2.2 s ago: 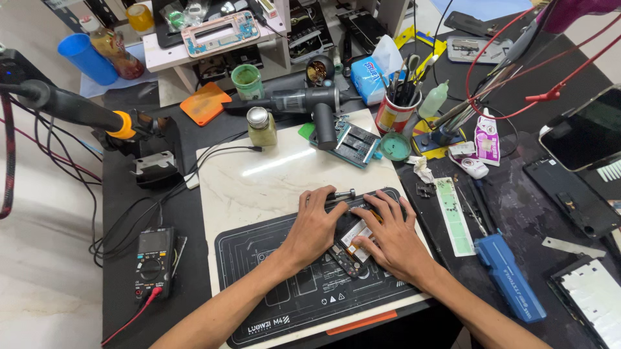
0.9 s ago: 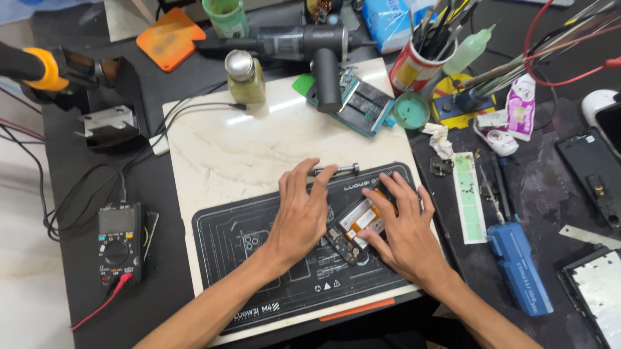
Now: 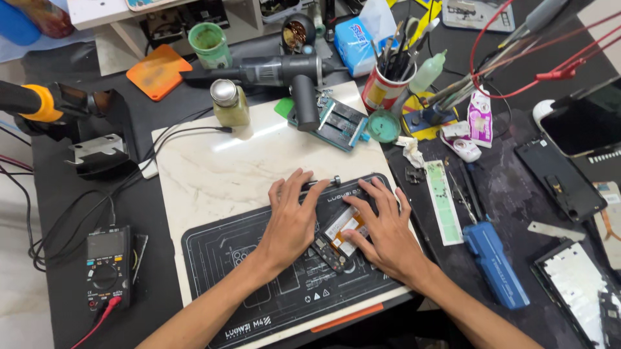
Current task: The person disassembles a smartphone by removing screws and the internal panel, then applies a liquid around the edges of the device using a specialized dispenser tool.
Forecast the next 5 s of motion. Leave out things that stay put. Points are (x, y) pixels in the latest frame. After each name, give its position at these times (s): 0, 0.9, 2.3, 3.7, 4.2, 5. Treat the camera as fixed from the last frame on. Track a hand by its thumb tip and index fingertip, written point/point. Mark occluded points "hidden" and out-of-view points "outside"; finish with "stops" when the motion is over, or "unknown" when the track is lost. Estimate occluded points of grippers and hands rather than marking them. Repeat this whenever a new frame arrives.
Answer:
black smartphone with open back: (343, 234) (381, 215) (371, 223) (371, 223) (371, 223) (361, 225)
black screwdriver with silver cap: (315, 185) (315, 185) (331, 175) (470, 215) (475, 215) (439, 186)
blue handheld tool with thin metal tip: (495, 265) (489, 246) (522, 245) (524, 253) stops
left hand: (310, 211)/(325, 181) (377, 218)/(383, 199) (323, 192)/(342, 169) (437, 163)/(442, 160) (435, 161)/(438, 159) (359, 195)/(355, 189)
right hand: (345, 233)/(348, 198) (478, 242)/(505, 205) (533, 216)/(543, 197) (486, 231)/(478, 227) (487, 229)/(481, 228) (454, 198)/(457, 186)

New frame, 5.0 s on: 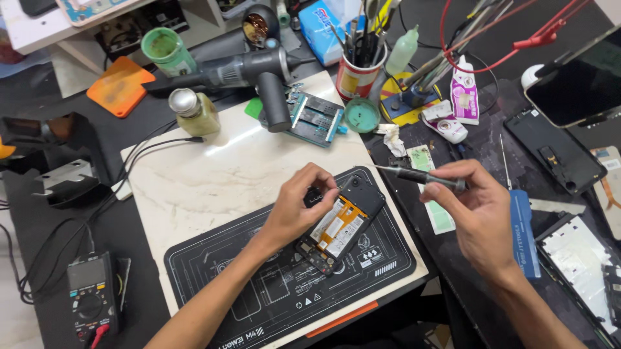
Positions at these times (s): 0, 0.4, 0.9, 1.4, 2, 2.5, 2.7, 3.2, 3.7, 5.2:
black screwdriver with silver cap: (417, 175) (375, 175) (369, 180) (371, 182) (383, 169) (374, 174) (375, 174) (378, 171) hidden (368, 167)
left hand: (335, 194)/(331, 188) (331, 191)/(332, 192) (331, 190)/(332, 192) (339, 195)/(338, 192) (333, 190)/(328, 210) (334, 192)/(330, 206) (347, 208)/(344, 198) (360, 227)/(364, 200) (359, 225)/(364, 200) (358, 230)/(361, 206)
right hand: (432, 188)/(434, 175) (380, 180)/(378, 167) (376, 185)/(374, 170) (370, 188)/(378, 178) (389, 175)/(400, 155) (370, 180)/(388, 162) (369, 174)/(387, 161) (381, 174)/(398, 159) (368, 177)/(379, 165) (360, 185)/(373, 158)

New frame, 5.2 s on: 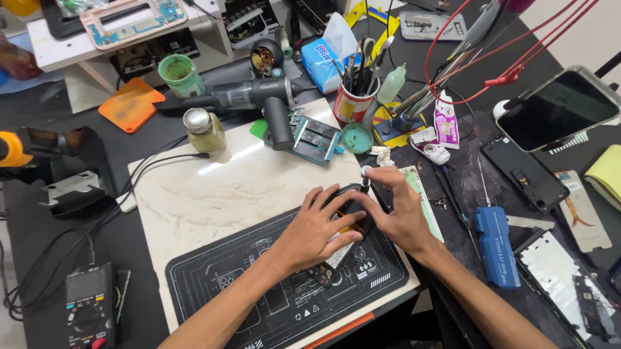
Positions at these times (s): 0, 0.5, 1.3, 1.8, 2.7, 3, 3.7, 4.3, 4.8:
black smartphone with open back: (341, 242) (348, 224) (355, 242) (362, 265) (342, 265) (336, 257) (289, 257) (246, 248) (239, 248)
black screwdriver with silver cap: (365, 181) (358, 166) (363, 183) stops
blue handheld tool with thin metal tip: (497, 246) (497, 246) (497, 246) (497, 246) (488, 235) (489, 238) (392, 240) (360, 243) (356, 241)
left hand: (357, 240)/(359, 218) (361, 252)/(344, 211) (348, 224)/(374, 220) (371, 258)/(383, 226) (353, 244)/(369, 238) (350, 220)/(365, 211) (296, 212)/(322, 197) (264, 203)/(282, 202) (262, 205)/(271, 210)
right hand: (360, 197)/(373, 172) (360, 180)/(356, 166) (392, 217)/(380, 199) (382, 238)/(375, 235) (469, 226)/(508, 198) (472, 225)/(505, 207) (391, 257)/(381, 210) (352, 258)/(349, 221) (344, 257)/(347, 220)

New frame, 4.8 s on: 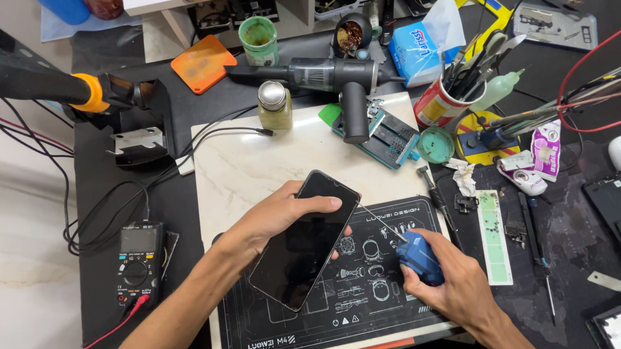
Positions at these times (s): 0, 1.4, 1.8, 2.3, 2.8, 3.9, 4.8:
black smartphone with open back: (305, 240) (305, 237) (305, 236) (306, 235) (307, 234) (308, 233) (337, 275)
blue handheld tool with thin metal tip: (420, 258) (417, 264) (415, 265) (414, 267) (411, 269) (409, 274) (451, 273)
left hand: (338, 203)/(341, 208) (338, 203)/(339, 205) (338, 202)/(340, 207) (339, 198)/(343, 208) (338, 198)/(341, 204) (339, 193)/(343, 201) (373, 262)/(385, 249)
right hand: (403, 270)/(415, 233) (400, 278)/(409, 238) (400, 277)/(409, 238) (399, 281)/(405, 241) (397, 284)/(404, 244) (395, 290)/(401, 247) (432, 274)/(421, 243)

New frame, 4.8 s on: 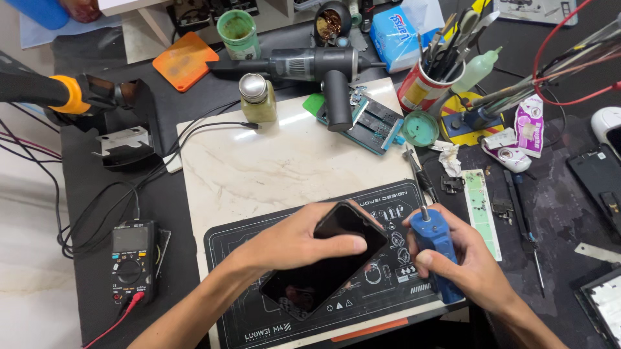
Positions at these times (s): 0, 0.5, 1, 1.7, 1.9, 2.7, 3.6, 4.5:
black smartphone with open back: (325, 261) (351, 299) (372, 208) (333, 207) (326, 205) (322, 211) (322, 208) (333, 206)
blue handheld tool with thin metal tip: (437, 252) (433, 265) (452, 235) (433, 247) (444, 238) (432, 238) (430, 238) (450, 242)
left hand: (359, 246)/(372, 233) (380, 298)/(389, 269) (309, 162)/(349, 186) (343, 187)/(351, 180) (339, 191)/(344, 174) (341, 208)/(343, 167) (341, 203)/(342, 169) (351, 198)/(349, 166)
right hand: (420, 255)/(409, 226) (401, 272)/(400, 244) (433, 215)/(446, 193) (413, 266)/(413, 223) (424, 253)/(429, 209) (417, 250)/(423, 210) (416, 252)/(420, 211) (431, 259)/(438, 212)

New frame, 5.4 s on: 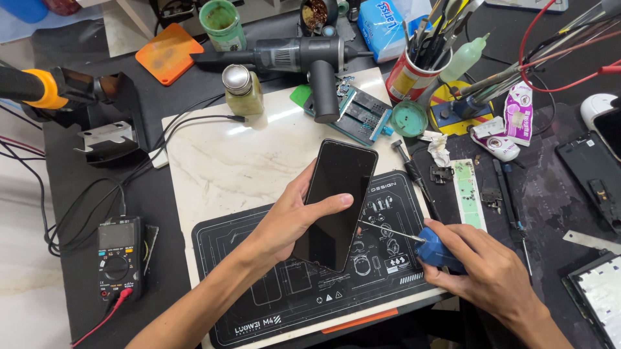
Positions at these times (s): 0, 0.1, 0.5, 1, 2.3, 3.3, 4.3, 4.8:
black smartphone with open back: (336, 205) (335, 204) (333, 202) (331, 201) (324, 196) (317, 183) (305, 170) (305, 169)
blue handheld tool with thin metal tip: (439, 251) (439, 251) (434, 253) (433, 249) (425, 259) (418, 264) (433, 248) (431, 249)
left hand: (349, 200)/(347, 159) (349, 200)/(348, 160) (348, 194)/(344, 154) (346, 194)/(346, 160) (338, 185)/(338, 153) (327, 168)/(325, 149) (318, 187)/(283, 136) (319, 185)/(282, 134)
right hand: (428, 265)/(430, 221) (428, 266)/(430, 222) (425, 268)/(425, 224) (421, 264)/(423, 220) (417, 273)/(414, 230) (408, 281)/(406, 236) (414, 257)/(425, 218) (413, 260)/(423, 218)

